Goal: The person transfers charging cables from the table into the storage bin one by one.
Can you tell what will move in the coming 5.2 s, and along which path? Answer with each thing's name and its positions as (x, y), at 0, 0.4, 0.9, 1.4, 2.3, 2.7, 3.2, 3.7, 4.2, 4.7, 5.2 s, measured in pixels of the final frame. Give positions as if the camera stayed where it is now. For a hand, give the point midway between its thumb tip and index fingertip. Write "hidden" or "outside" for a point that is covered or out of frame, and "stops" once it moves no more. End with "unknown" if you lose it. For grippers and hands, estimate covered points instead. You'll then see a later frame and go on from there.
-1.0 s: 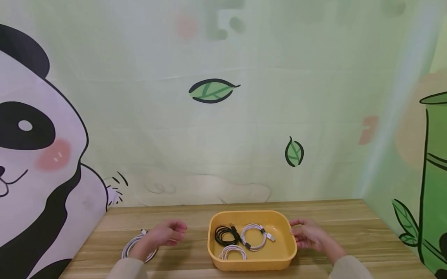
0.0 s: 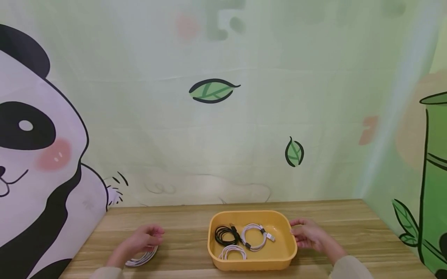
left hand: (166, 230) (159, 232) (152, 232) (145, 234) (134, 238) (133, 241) (133, 241) (134, 241) (136, 239) stops

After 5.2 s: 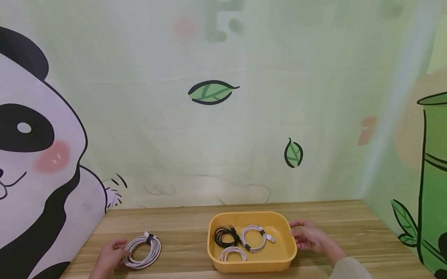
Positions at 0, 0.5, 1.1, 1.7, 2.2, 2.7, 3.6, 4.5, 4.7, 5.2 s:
large coiled white charging cable: (142, 252) (142, 252) (143, 250) (144, 252) (147, 253) (152, 252) (160, 243) (172, 234) (177, 232) (188, 228)
left hand: (135, 239) (134, 239) (135, 238) (136, 240) (141, 241) (146, 240) (154, 231) (165, 222) (169, 220) (179, 216)

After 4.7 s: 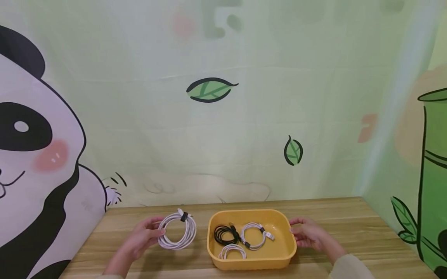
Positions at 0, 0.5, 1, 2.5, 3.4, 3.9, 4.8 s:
large coiled white charging cable: (177, 230) (188, 226) (198, 225) (228, 228) (248, 236) (254, 239) (260, 242)
left hand: (169, 218) (178, 214) (187, 213) (215, 215) (233, 221) (240, 225) (246, 229)

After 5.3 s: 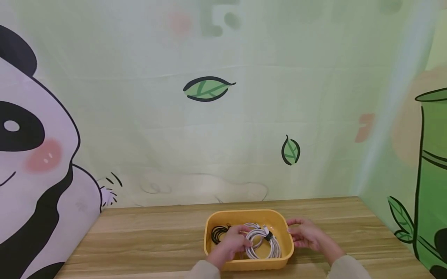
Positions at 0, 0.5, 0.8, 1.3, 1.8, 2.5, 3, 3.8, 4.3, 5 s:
left hand: (248, 231) (252, 232) (252, 232) (252, 234) (250, 228) (249, 233) (248, 234) (238, 220) (228, 211) (207, 206)

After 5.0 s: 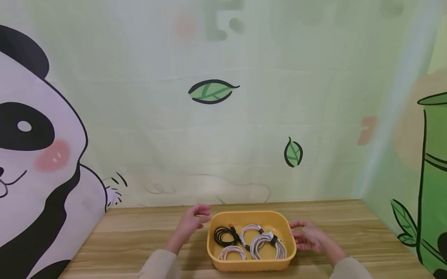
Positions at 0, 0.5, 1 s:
left hand: (210, 206) (199, 208) (189, 212)

